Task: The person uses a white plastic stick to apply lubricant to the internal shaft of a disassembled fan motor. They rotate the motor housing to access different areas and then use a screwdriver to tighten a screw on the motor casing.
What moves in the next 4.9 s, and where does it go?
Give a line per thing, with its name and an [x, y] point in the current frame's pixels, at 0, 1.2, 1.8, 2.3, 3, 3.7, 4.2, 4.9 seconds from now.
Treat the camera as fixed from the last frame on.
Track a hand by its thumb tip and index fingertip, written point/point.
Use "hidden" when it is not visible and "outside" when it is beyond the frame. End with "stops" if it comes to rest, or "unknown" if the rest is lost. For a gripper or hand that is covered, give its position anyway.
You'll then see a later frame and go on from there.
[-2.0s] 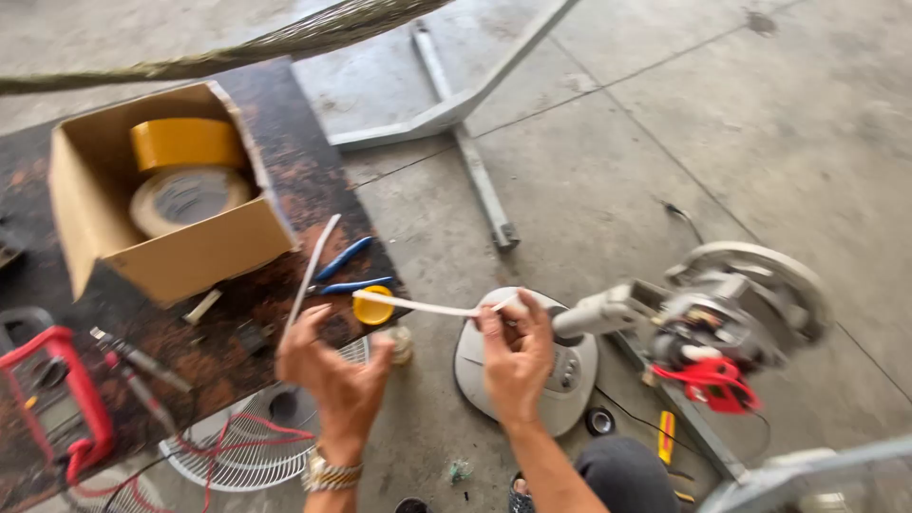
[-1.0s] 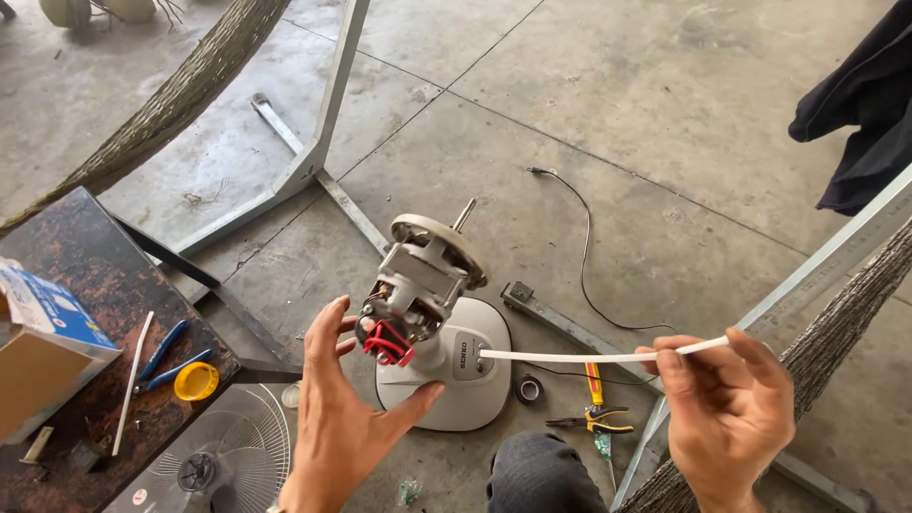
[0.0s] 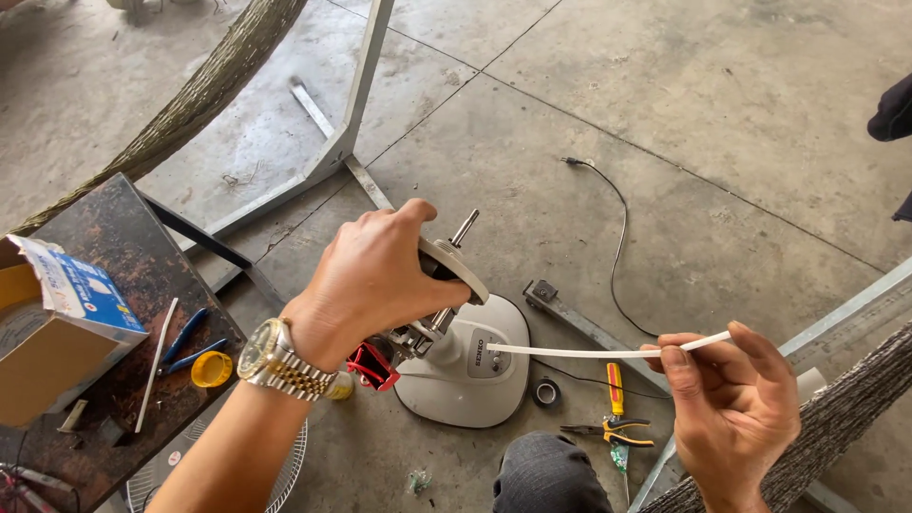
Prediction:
white plastic stick: [610, 355] [514, 376] [454, 459] outside outside outside outside outside
disassembled white pedestal fan with exposed motor: [433, 325] [356, 345] [345, 414] [323, 435] [305, 469] [304, 464] [297, 466] [275, 491]
left hand: [459, 293]/[429, 217] [384, 298]/[340, 237] [360, 377]/[331, 337] [328, 395]/[297, 362] [262, 455]/[240, 423] [228, 481]/[219, 449] [202, 493]/[202, 466] [189, 476]/[197, 468]
right hand: [674, 355]/[732, 332] [585, 370]/[630, 334] [527, 449]/[562, 438] outside outside outside outside outside

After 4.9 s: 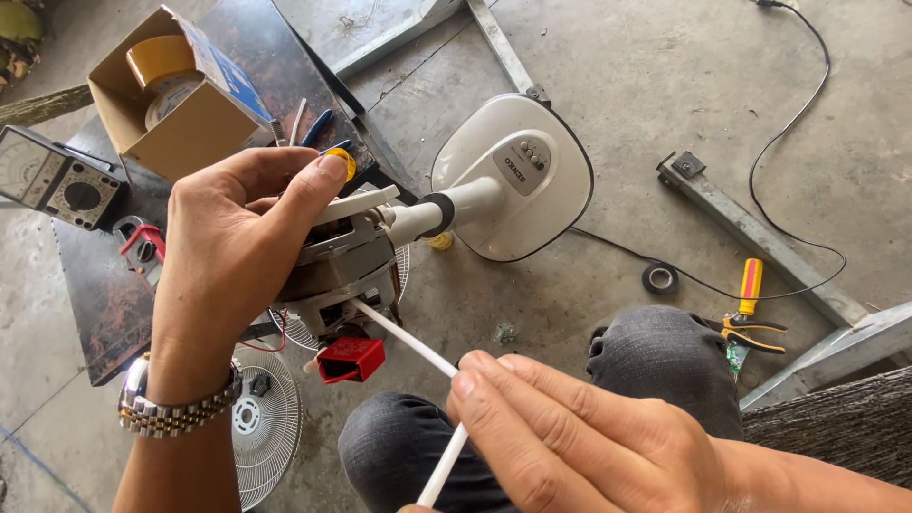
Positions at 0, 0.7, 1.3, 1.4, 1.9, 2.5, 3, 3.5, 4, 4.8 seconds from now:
white plastic stick: [442, 365] [429, 370] [430, 368] [430, 368] [434, 368] [429, 361] [428, 352] [420, 352] [417, 359] [482, 348]
disassembled white pedestal fan with exposed motor: [413, 221] [405, 225] [404, 227] [404, 226] [407, 227] [397, 228] [387, 229] stops
left hand: [338, 163]/[341, 176] [329, 177]/[329, 182] [323, 180]/[329, 185] [324, 178]/[331, 186] [321, 180]/[328, 185] [317, 171]/[327, 185] [321, 164]/[328, 177] [322, 162]/[331, 180] [319, 166]/[328, 178] [311, 165]/[324, 178]
right hand: [469, 394]/[456, 402] [397, 492]/[440, 403] [447, 393]/[446, 398] [446, 389]/[446, 398] [451, 399]/[454, 398] [415, 481]/[449, 385] [430, 472]/[461, 369] [423, 473]/[450, 369] [427, 489]/[446, 380] [570, 425]/[548, 359]

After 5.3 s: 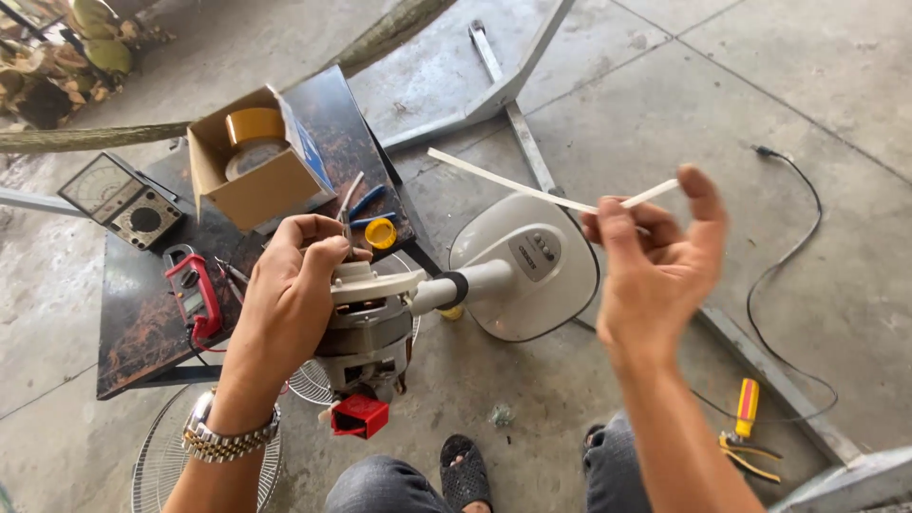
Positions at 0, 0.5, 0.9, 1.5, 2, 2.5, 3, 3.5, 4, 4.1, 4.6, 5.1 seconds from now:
white plastic stick: [553, 198] [495, 213] [484, 214] [487, 210] [488, 211] [417, 201] [406, 196] [403, 195] [412, 197] [415, 197] [456, 183] [545, 308]
disassembled white pedestal fan with exposed motor: [433, 294] [417, 276] [426, 267] [424, 267] [415, 271] [402, 265] [402, 250] [398, 247] [403, 246] [404, 248] [390, 259] [382, 282]
left hand: [333, 243]/[347, 233] [341, 216]/[364, 250] [341, 219]/[348, 230] [338, 223]/[342, 234] [332, 224]/[342, 227] [316, 239]/[335, 249] [304, 234]/[322, 241] [305, 230]/[324, 239] [306, 230]/[324, 239] [306, 231]/[324, 240] [308, 222]/[328, 227] [308, 232]/[329, 239]
right hand: [610, 204]/[683, 173] [535, 216]/[580, 191] [524, 213]/[563, 191] [521, 212]/[561, 188] [519, 211]/[559, 188] [441, 190]/[441, 157] [426, 180]/[406, 151] [420, 178]/[401, 154] [428, 183]/[418, 158] [433, 184]/[429, 155] [497, 165]/[508, 119] [584, 270]/[589, 268]

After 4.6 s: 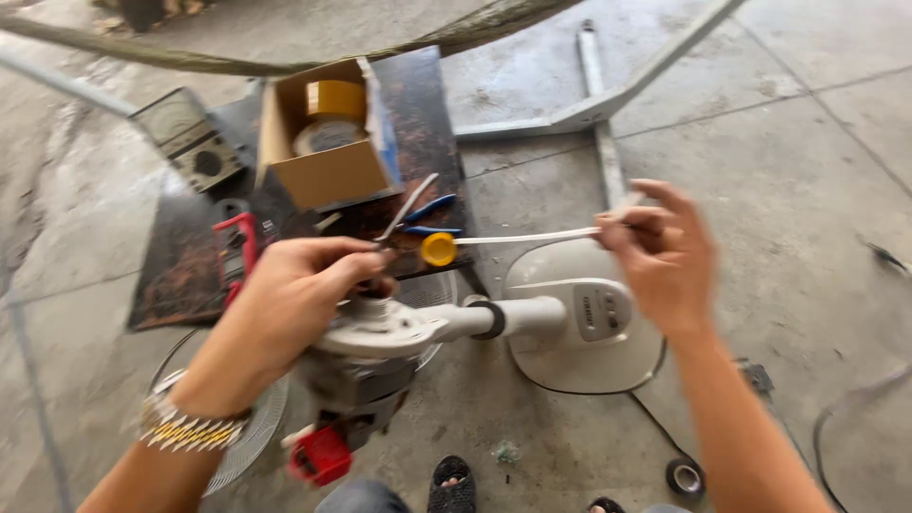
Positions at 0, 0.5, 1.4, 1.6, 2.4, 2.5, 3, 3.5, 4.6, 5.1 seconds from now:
white plastic stick: [549, 237] [630, 444] outside outside outside stops
disassembled white pedestal fan with exposed motor: [459, 322] [444, 349] [456, 374] [455, 379] [460, 383] [458, 386] [456, 388] [454, 390] [449, 394] [446, 394]
left hand: [380, 259]/[398, 264] [378, 271]/[397, 281] [382, 294]/[395, 315] [381, 299]/[395, 315] [380, 303]/[391, 318] [377, 304]/[390, 320] [378, 305]/[391, 321] [377, 306]/[394, 318] stops
right hand: [603, 231]/[635, 184] [696, 421]/[704, 422] outside outside outside outside outside outside outside outside

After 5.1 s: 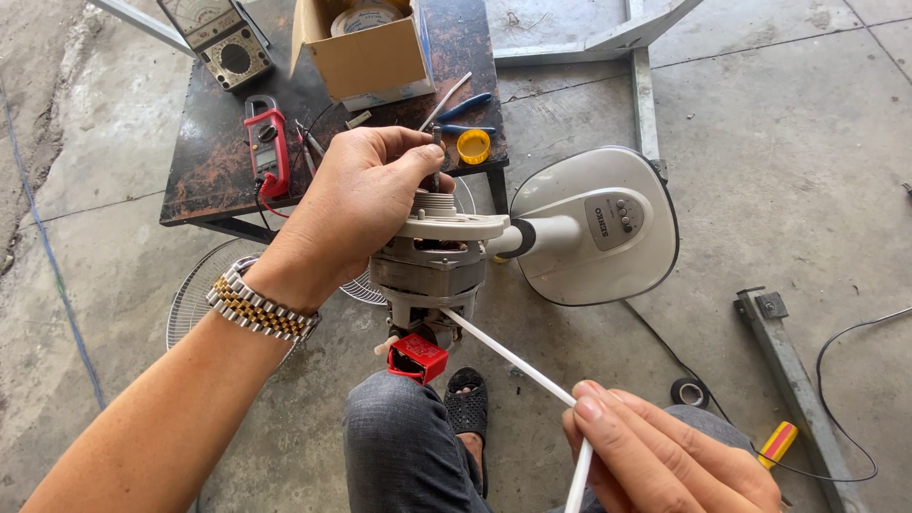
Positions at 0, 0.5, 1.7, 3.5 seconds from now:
white plastic stick: [549, 386] [536, 386] hidden [667, 341]
disassembled white pedestal fan with exposed motor: [504, 239] [495, 244] [489, 246] [518, 198]
left hand: [439, 152]/[457, 167] [439, 152]/[457, 167] [439, 156]/[452, 182] [453, 126]/[456, 151]

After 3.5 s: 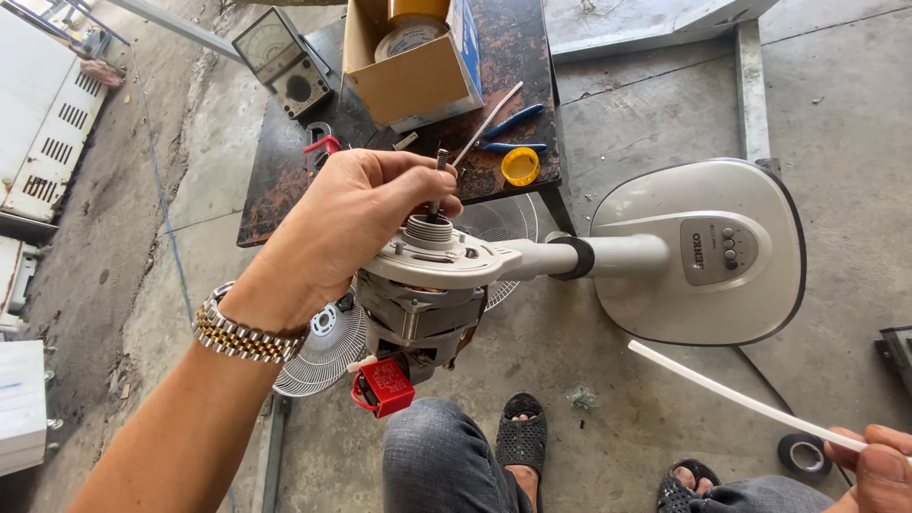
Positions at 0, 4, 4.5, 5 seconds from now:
disassembled white pedestal fan with exposed motor: [536, 258] [521, 245] [536, 238] [520, 236]
left hand: [454, 176]/[461, 202] [459, 176]/[472, 202] [459, 202]/[472, 206] [470, 184]/[459, 217]

